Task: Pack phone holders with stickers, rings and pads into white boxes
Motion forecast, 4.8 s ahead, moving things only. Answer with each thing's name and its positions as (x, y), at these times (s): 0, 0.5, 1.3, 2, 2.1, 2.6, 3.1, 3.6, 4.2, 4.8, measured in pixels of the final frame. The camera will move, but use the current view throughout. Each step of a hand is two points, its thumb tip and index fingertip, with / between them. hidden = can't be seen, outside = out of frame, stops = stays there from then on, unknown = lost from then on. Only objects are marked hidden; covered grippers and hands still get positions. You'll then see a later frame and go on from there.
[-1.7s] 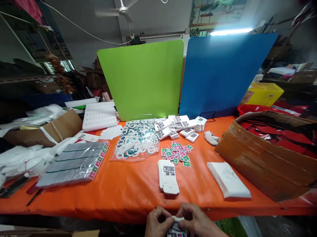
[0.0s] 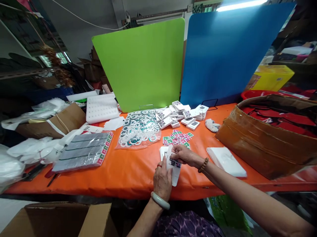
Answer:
white printed folding box blank: (173, 167) (168, 168) (176, 190) hidden hidden hidden (184, 229) (170, 125) stops
left hand: (168, 168)/(164, 157) (166, 165)/(167, 162) (174, 184)/(168, 172) unknown
right hand: (172, 158)/(174, 155) (169, 157)/(170, 151) (179, 187)/(178, 175) unknown

